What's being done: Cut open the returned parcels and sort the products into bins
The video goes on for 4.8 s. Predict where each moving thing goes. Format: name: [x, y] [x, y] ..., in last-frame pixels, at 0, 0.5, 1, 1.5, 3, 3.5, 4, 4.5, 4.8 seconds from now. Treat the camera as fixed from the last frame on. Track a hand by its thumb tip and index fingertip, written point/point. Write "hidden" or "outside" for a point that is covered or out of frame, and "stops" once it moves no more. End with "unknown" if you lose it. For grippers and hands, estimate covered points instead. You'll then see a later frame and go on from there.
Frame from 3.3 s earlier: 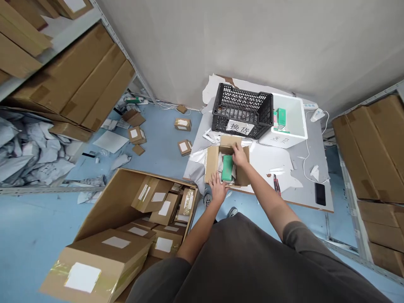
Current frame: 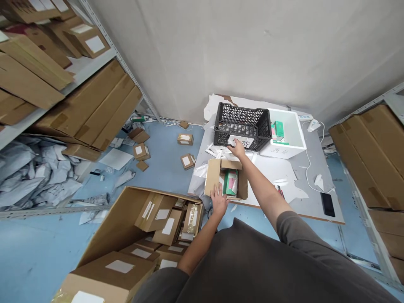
green and pink product box: [230, 183] [230, 183] [231, 181] [229, 182] [242, 171] [264, 171] [266, 174] [262, 180] [262, 178]
left hand: [229, 200]/[227, 198] [229, 200]/[227, 199] [230, 200]/[228, 200] [230, 201]/[229, 200] [236, 193]/[231, 175] [267, 188]/[253, 170] [265, 186]/[256, 172] [255, 186]/[255, 174] [260, 162]/[262, 151]
right hand: [227, 145]/[233, 137] [235, 162]/[236, 153] [225, 187]/[232, 180] [224, 184]/[236, 175] [238, 177]/[250, 165] [260, 176]/[272, 167] [275, 178]/[274, 170] [273, 179]/[276, 165] [274, 188]/[267, 172]

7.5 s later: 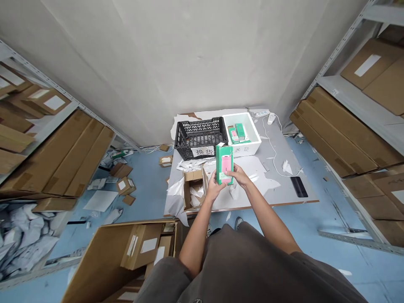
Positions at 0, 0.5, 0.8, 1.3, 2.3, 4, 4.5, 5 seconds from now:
green and pink product box: [225, 164] [228, 162] [224, 164] [227, 167] [227, 165] [227, 179] [224, 177] [223, 185]
right hand: [224, 172]/[225, 164] [223, 169]/[230, 164] [225, 170]/[231, 161] [226, 174]/[230, 164] [225, 175]/[233, 165] [227, 185]/[225, 175] [221, 183]/[226, 172] [222, 188]/[223, 179]

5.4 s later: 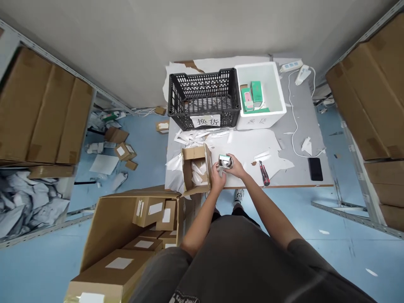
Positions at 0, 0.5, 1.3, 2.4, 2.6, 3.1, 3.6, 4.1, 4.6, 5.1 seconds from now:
green and pink product box: [224, 163] [226, 163] [228, 164] [228, 164] [227, 164] [227, 163] [229, 162] [240, 157] stops
cream tumbler with strap: hidden hidden [227, 163] [228, 164] [227, 163] [227, 161] [231, 156] [237, 147] [236, 147] [235, 141]
left hand: [224, 172]/[218, 160] [225, 168]/[228, 162] [229, 170]/[228, 156] [230, 172]/[225, 156] [230, 171]/[227, 156] [227, 170]/[227, 157] [232, 171]/[223, 151] [241, 168]/[230, 148] [242, 172]/[229, 152] [243, 168]/[221, 144]
right hand: [225, 170]/[226, 155] [226, 170]/[227, 157] [230, 162]/[230, 154] [234, 162]/[234, 154] [229, 166]/[229, 159] [229, 164]/[230, 158] [234, 153]/[234, 145] [238, 142]/[241, 113] [242, 158]/[245, 119] [239, 151]/[249, 116]

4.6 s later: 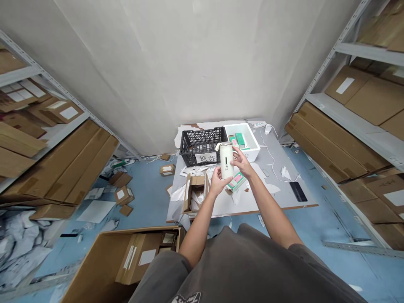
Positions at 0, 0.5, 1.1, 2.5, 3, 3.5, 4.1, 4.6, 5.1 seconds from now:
green and pink product box: [236, 182] [236, 182] [236, 182] [236, 182] [236, 182] [236, 182] [236, 182] [231, 182] [227, 183]
cream tumbler with strap: [227, 160] [226, 156] [228, 156] [225, 155] [221, 156] [222, 156] [245, 166] [247, 165] [238, 162]
left hand: [233, 177]/[224, 167] [233, 174]/[218, 161] [234, 176]/[222, 163] [230, 174]/[217, 159] [227, 175]/[217, 163] [228, 175]/[218, 163] [232, 174]/[230, 171] [245, 175]/[241, 172] [232, 186]/[224, 177]
right hand: [229, 161]/[229, 145] [227, 158]/[231, 144] [226, 162]/[229, 148] [223, 166]/[229, 146] [222, 168]/[226, 146] [222, 165]/[226, 147] [242, 166]/[248, 158] [246, 165]/[247, 159] [237, 163]/[242, 156]

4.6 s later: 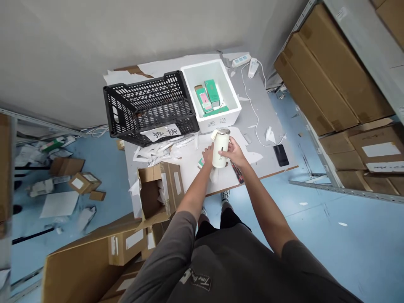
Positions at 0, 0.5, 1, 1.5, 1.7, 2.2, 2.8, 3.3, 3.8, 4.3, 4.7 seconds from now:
green and pink product box: [205, 161] [199, 167] [197, 175] [199, 175] stops
cream tumbler with strap: [220, 149] [206, 150] [199, 171] [199, 174] [199, 173] [197, 175] [197, 177] hidden hidden hidden hidden
left hand: [221, 151]/[216, 147] [205, 172]/[193, 162] [201, 182]/[195, 170] [199, 182]/[195, 168] [198, 185]/[191, 168] [193, 182]/[192, 172] [192, 178]/[189, 167] [196, 186]/[195, 176] [197, 183]/[193, 178] [197, 184]/[192, 175] [201, 182]/[194, 171]
right hand: [218, 153]/[221, 138] [203, 156]/[212, 137] [195, 180]/[203, 160] [198, 184]/[197, 170] [198, 183]/[198, 170] [198, 183]/[197, 171] [198, 184]/[198, 166] [202, 186]/[200, 175] [198, 177]/[202, 173] [201, 185]/[203, 168] [200, 183]/[202, 171]

